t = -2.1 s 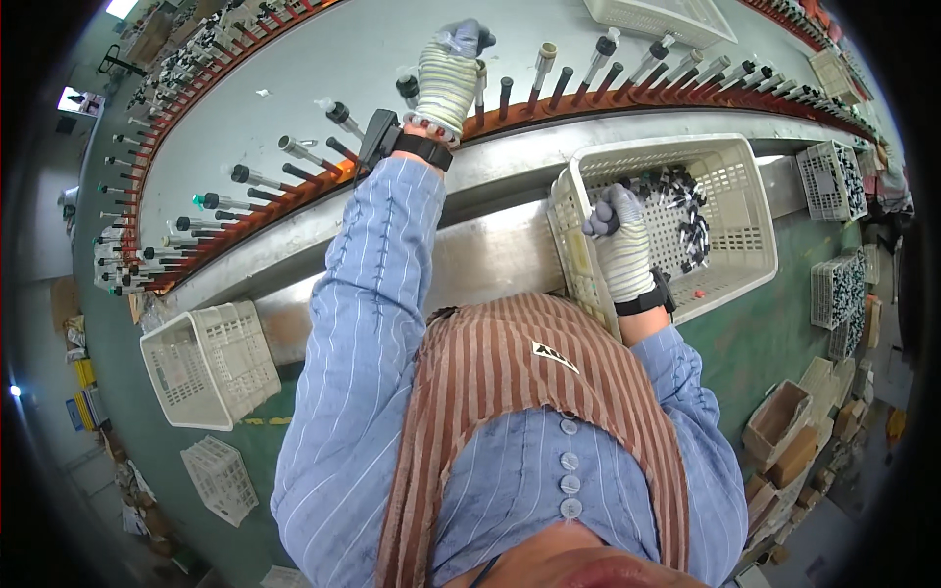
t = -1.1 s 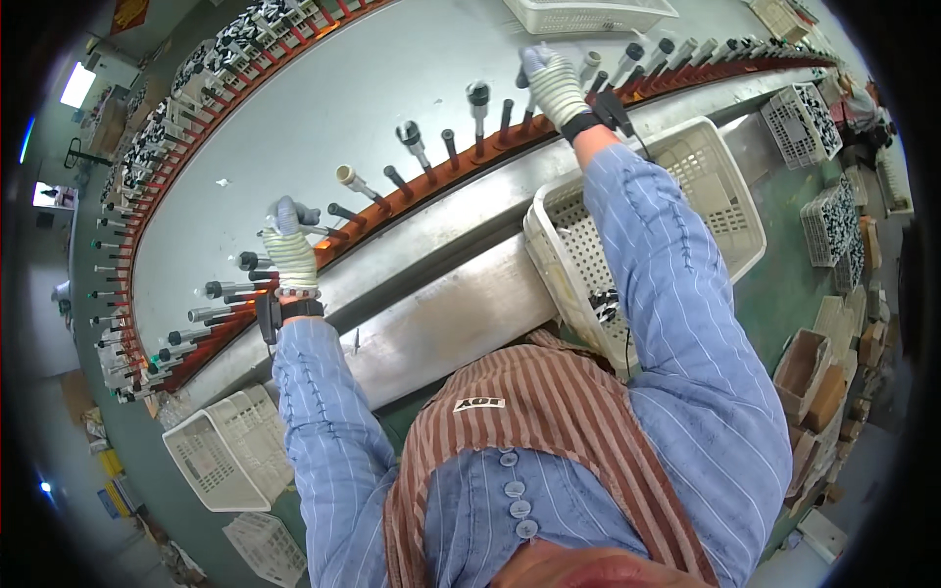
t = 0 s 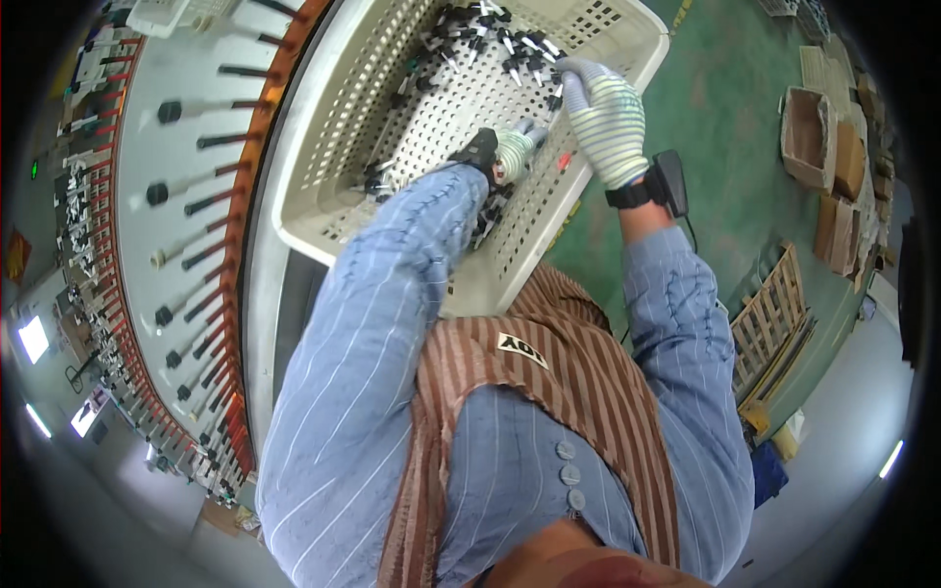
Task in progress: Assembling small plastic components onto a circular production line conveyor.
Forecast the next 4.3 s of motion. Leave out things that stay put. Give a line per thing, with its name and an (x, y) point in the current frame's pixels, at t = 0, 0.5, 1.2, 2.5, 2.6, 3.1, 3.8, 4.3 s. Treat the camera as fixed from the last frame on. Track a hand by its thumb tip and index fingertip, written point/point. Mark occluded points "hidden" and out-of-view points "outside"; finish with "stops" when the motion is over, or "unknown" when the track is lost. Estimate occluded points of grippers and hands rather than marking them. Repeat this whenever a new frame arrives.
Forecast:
black pump head with white stem: hidden hidden hidden (188, 353) (192, 358) (202, 387) (187, 373) (187, 373)
black pump head with white stem: hidden hidden hidden (326, 291) (318, 291) (134, 154) (101, 301) (101, 301)
left hand: (519, 165)/(542, 137) (504, 128)/(505, 122) (336, 208)/(342, 190) (174, 338)/(183, 320) (179, 342)/(188, 327) (188, 375)/(202, 361) (211, 494)/(198, 478) outside
right hand: (572, 76)/(565, 66) (557, 56)/(550, 45) (337, 166)/(337, 159) (303, 235)/(311, 235) (293, 235)/(302, 237) (129, 119)/(151, 120) unknown

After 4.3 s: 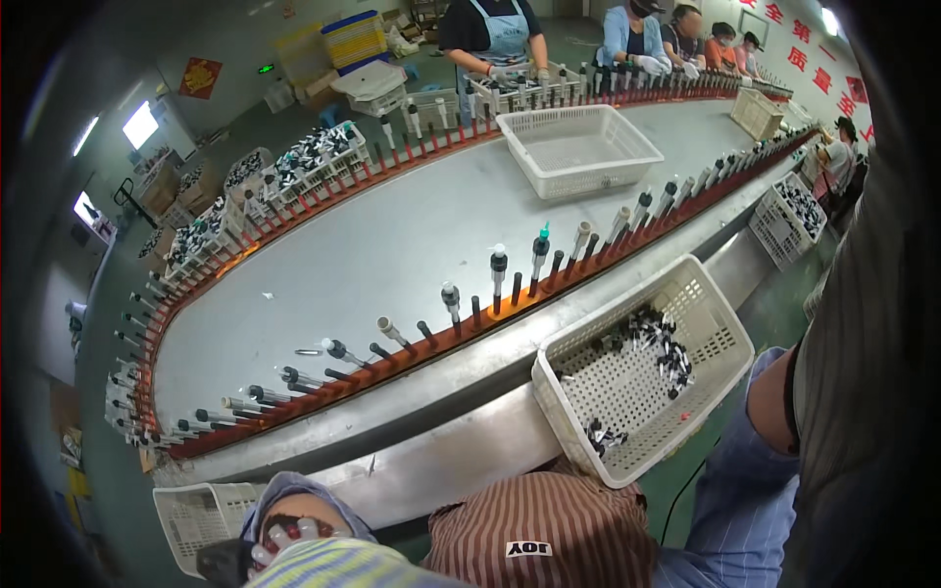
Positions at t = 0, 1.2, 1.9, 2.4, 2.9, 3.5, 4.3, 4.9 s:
black pump head with teal nozzle: hidden hidden (599, 425) (599, 425) (576, 394) (321, 380) (269, 438) hidden
black pump head with white stem: hidden hidden hidden hidden hidden (550, 370) (429, 295) (425, 298)
left hand: outside (581, 498)/(592, 479) (558, 389)/(567, 393) (521, 401)/(530, 401) (594, 375)/(592, 360) (327, 360)/(344, 362) (286, 434)/(274, 419) (440, 407)/(438, 402)
right hand: (660, 108)/(696, 35) (746, 93)/(733, 50) (589, 429)/(596, 418) (579, 424)/(580, 427) (573, 391)/(566, 385) (539, 344)/(542, 360) (428, 309)/(432, 310) (607, 321)/(605, 321)

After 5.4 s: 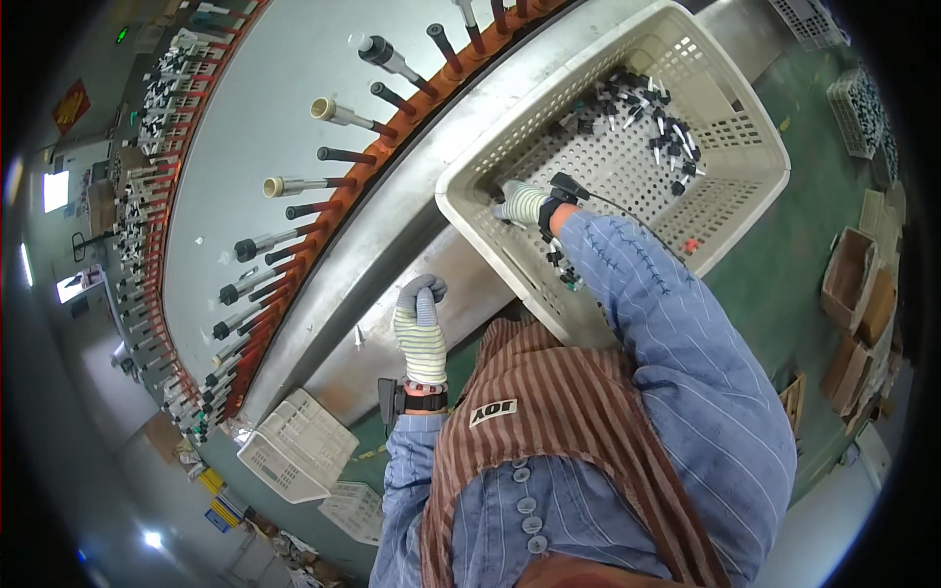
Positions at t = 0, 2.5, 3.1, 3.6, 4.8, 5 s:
black pump head with white stem: hidden hidden hidden hidden (317, 246) (325, 273)
black pump head with white stem: hidden hidden hidden hidden (506, 323) (516, 298)
left hand: (425, 290)/(432, 282) (289, 336)/(277, 338) (607, 214)/(618, 212) (602, 210)/(600, 195) (289, 252)/(319, 240) (304, 277)/(331, 267)
right hand: (498, 209)/(506, 192) (449, 173)/(442, 122) (694, 222)/(695, 215) (701, 194)/(701, 186) (477, 296)/(481, 301) (494, 261)/(498, 277)

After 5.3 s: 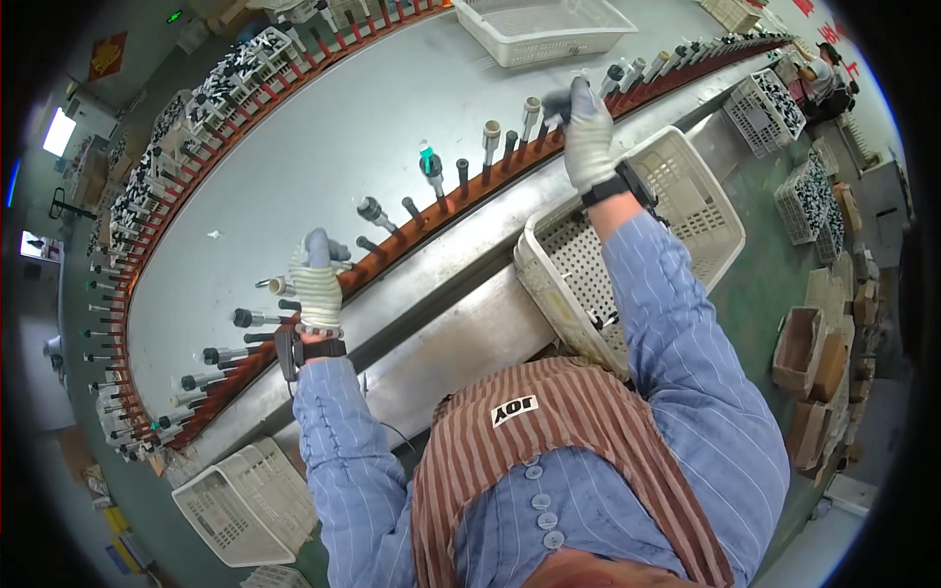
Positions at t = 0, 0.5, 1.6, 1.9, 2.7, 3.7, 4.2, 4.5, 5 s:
black pump head with white stem: (335, 253) (260, 295) hidden hidden hidden hidden hidden hidden hidden
black pump head with white stem: (556, 106) (433, 126) hidden hidden hidden hidden hidden hidden hidden
black pump head with white stem: hidden hidden hidden hidden (447, 353) (254, 302) (212, 356) (173, 377) hidden
black pump head with white stem: hidden hidden hidden hidden hidden (457, 338) (374, 153) (279, 216) (196, 269)
left hand: (317, 234)/(337, 250) (239, 301)/(255, 305) (566, 335)/(564, 328) (571, 293)/(573, 291) (464, 348)/(451, 321) (234, 281)/(258, 294) (186, 342)/(217, 350) (165, 380)/(173, 377) (533, 404)/(549, 387)
right hand: (574, 84)/(551, 100) (411, 152)/(416, 136) (636, 269)/(628, 264) (595, 296)/(588, 261) (463, 380)/(460, 357) (494, 234)/(485, 254) (396, 109)/(405, 127) (296, 207)/(311, 151) (661, 406)/(661, 388)

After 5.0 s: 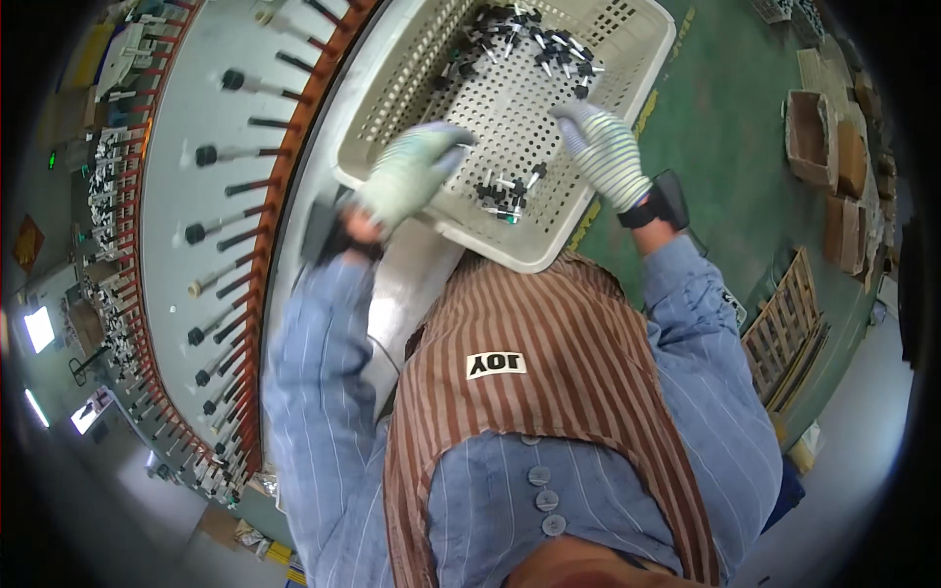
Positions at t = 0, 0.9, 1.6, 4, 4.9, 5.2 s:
black pump head with clear nozzle: hidden (460, 134) (254, 274) hidden hidden hidden
black pump head with white stem: hidden hidden hidden (192, 417) (91, 414) (101, 445)
black pump head with white stem: hidden hidden hidden (266, 383) (320, 421) (252, 385)
left hand: (454, 158)/(464, 145) (443, 148)/(440, 139) (298, 297)/(281, 275) (227, 367)/(229, 342) (108, 353)/(125, 347) (115, 400)/(126, 392)
right hand: (564, 121)/(560, 111) (530, 135)/(522, 127) (248, 290)/(230, 252) (220, 368)/(242, 355) (282, 402)/(273, 370) (224, 377)/(216, 338)

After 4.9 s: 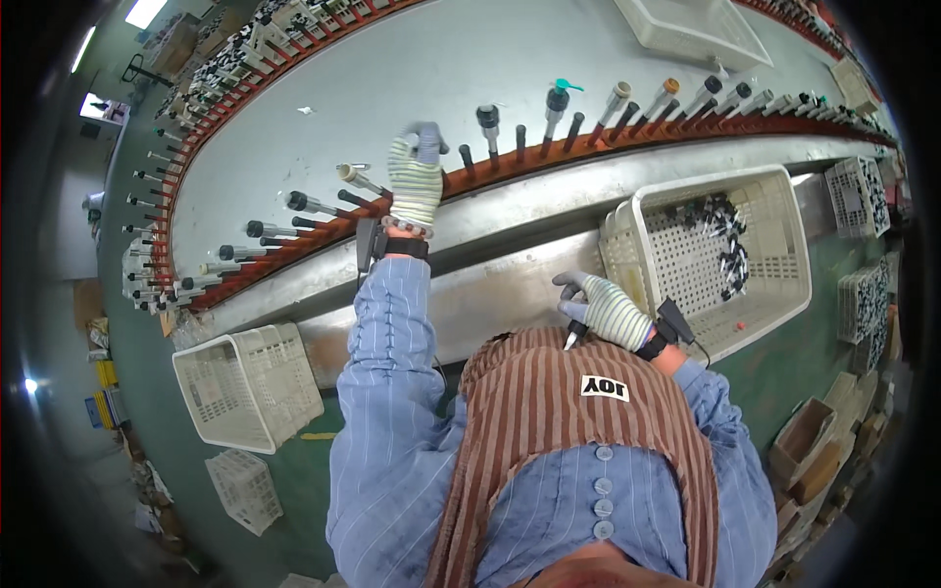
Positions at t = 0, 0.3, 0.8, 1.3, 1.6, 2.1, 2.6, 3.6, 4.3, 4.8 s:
black pump head with white stem: (434, 146) (367, 164) (326, 200) hidden hidden hidden hidden hidden hidden hidden
black pump head with white stem: (575, 331) (581, 285) (596, 270) (496, 99) (417, 134) (335, 162) hidden hidden hidden hidden
black pump head with white stem: hidden hidden hidden hidden hidden hidden hidden (630, 266) (430, 282) (201, 237)
black pump head with white stem: hidden hidden hidden hidden hidden hidden hidden hidden (558, 381) (524, 384)
left hand: (433, 126)/(437, 140) (378, 151)/(384, 158) (599, 275)/(595, 259) (474, 77)/(499, 95) (385, 120)/(416, 129) (317, 165)/(328, 168) (370, 312)/(350, 298) (385, 302)/(384, 287) (452, 274)/(459, 256) (207, 206)/(236, 210)
right hand: (564, 304)/(557, 282) (575, 267)/(575, 242) (631, 284)/(611, 261) (686, 281)/(667, 268) (711, 261)/(696, 247) (665, 292)/(663, 294) (635, 345)/(630, 325) (629, 273)/(629, 257) (537, 366)/(536, 325) (499, 366)/(497, 345)

